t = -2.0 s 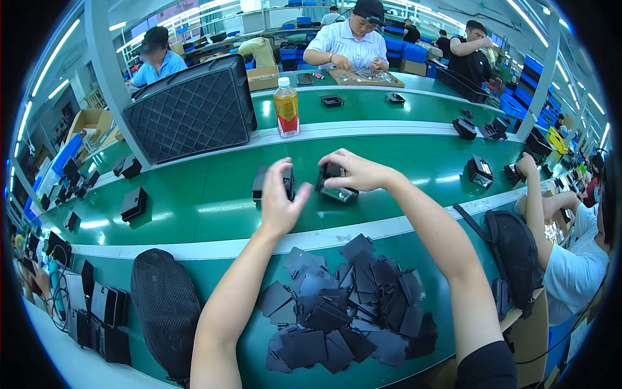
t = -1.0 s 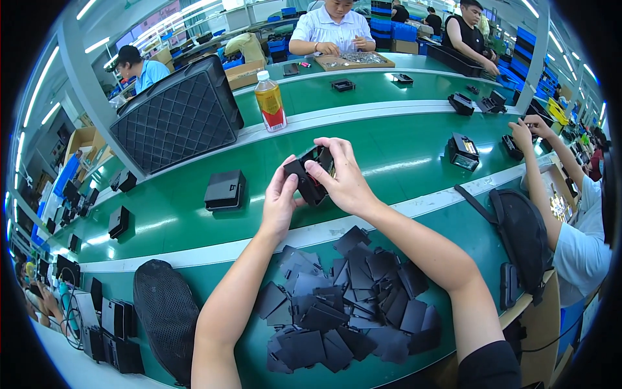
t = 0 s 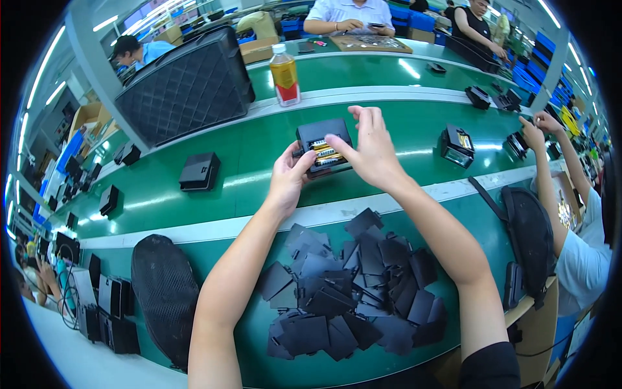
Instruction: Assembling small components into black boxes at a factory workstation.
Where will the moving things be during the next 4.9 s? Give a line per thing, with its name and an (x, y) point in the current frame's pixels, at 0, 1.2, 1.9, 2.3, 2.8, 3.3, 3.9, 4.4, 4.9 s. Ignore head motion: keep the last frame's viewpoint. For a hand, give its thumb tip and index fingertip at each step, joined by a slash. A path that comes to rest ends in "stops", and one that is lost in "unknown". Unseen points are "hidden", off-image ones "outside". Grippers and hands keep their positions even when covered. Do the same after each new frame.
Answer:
black battery box: (325, 148) (324, 161) (343, 156) (332, 145) (162, 182) stops
black battery box: (458, 144) (458, 144) (458, 144) (458, 144) (358, 153) (332, 144) (326, 148) (327, 154) (292, 146)
flat black battery cover: hidden (325, 161) (346, 154) (333, 152) (160, 183) stops
left hand: (312, 154)/(307, 142) (299, 153)/(299, 159) (325, 162)/(308, 152) (310, 156)/(298, 146) (277, 149)/(257, 140) (336, 177)/(315, 134) (311, 158)/(316, 151) (320, 160)/(325, 156) (279, 143)/(280, 140)
right hand: (330, 138)/(347, 124) (332, 157)/(329, 151) (337, 146)/(340, 135) (331, 151)/(339, 124) (348, 158)/(349, 123) (331, 133)/(342, 121) (322, 153)/(325, 114) (327, 144)/(332, 127) (310, 159)/(321, 154)

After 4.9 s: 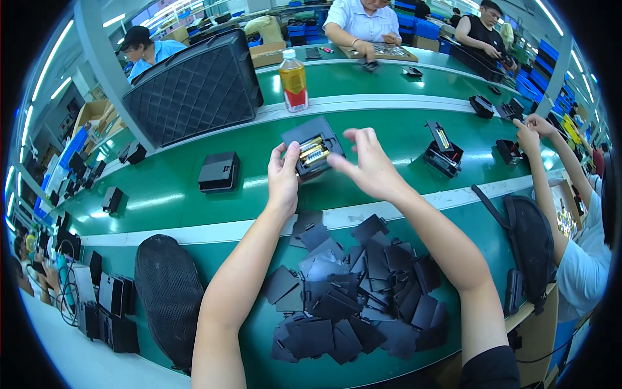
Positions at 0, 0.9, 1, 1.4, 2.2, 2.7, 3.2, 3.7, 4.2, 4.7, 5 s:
black battery box: (313, 149) (333, 156) (337, 156) (332, 155) (367, 150) (369, 152) (264, 162) (101, 211) stops
black battery box: (442, 154) (442, 154) (442, 154) (442, 154) (442, 154) (382, 159) (327, 165) (333, 166) (355, 147) (331, 149) (320, 157)
flat black battery cover: hidden (334, 159) (337, 159) (346, 156) (363, 152) (364, 161) (264, 163) (99, 212) stops
left hand: (296, 146)/(296, 143) (301, 153)/(304, 157) (300, 153)/(305, 158) (299, 151)/(303, 155) (322, 161)/(308, 149) (321, 167)/(307, 148) (252, 167)/(238, 163) (329, 255)/(317, 225) (344, 164)/(324, 142) (327, 165)/(314, 148) (321, 167)/(316, 151)

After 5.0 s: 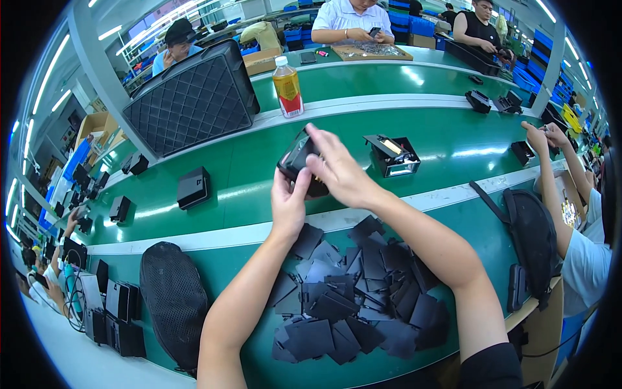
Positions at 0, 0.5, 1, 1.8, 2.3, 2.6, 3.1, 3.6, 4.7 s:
black battery box: (302, 163) (268, 166) (282, 159) (304, 154) (328, 125) (306, 153) stops
black battery box: (393, 156) (393, 156) (393, 156) (393, 156) (393, 156) (393, 156) (247, 187) (272, 166) (282, 187)
flat black battery cover: hidden hidden (298, 186) (306, 161) (327, 131) (304, 153) stops
left hand: (307, 172)/(303, 157) (262, 166)/(263, 159) (272, 166)/(275, 154) (300, 166)/(280, 136) (254, 166)/(234, 148) (272, 200)/(243, 166) (268, 191)/(230, 162) (282, 181)/(282, 166) (280, 183)/(284, 174)
right hand: (305, 168)/(323, 127) (299, 216)/(290, 188) (312, 177)/(310, 163) (321, 164)/(323, 143) (345, 119)/(356, 113) (315, 141)/(331, 117) (270, 197)/(262, 157) (295, 160)/(307, 141) (288, 177)/(299, 153)

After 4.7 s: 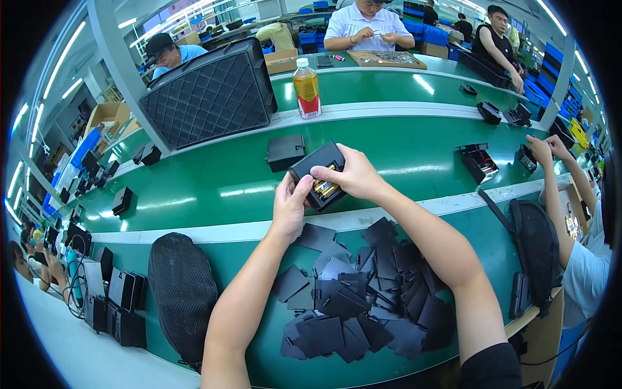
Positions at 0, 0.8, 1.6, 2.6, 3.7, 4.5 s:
black battery box: (319, 175) (305, 169) (319, 171) (310, 160) (206, 194) (206, 194)
black battery box: (477, 162) (477, 162) (477, 162) (411, 173) (320, 230) (335, 192)
flat black battery cover: (317, 237) (314, 198) (315, 174) (309, 167) (204, 195) (204, 195)
left hand: (307, 176)/(310, 168) (292, 172)/(282, 168) (291, 171)/(291, 171) (279, 164)/(280, 163) (313, 182)/(328, 178) (312, 180)/(307, 176)
right hand: (316, 171)/(324, 149) (317, 211)/(309, 197) (322, 181)/(315, 170) (387, 150)/(391, 130) (351, 232)/(341, 213) (349, 209)/(332, 163)

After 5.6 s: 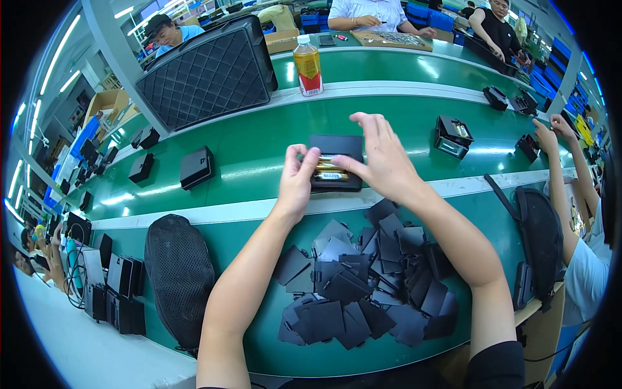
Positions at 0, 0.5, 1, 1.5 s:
black battery box: (335, 162) (319, 159) (335, 163) (338, 149)
flat black battery cover: (337, 250) (335, 247) (336, 159) (335, 155)
left hand: (312, 153)/(307, 155) (290, 147)/(294, 153) (310, 151)/(311, 156) (308, 149)/(309, 150)
right hand: (341, 155)/(353, 125) (334, 249)/(334, 235) (342, 162)/(341, 154) (341, 169)/(328, 153)

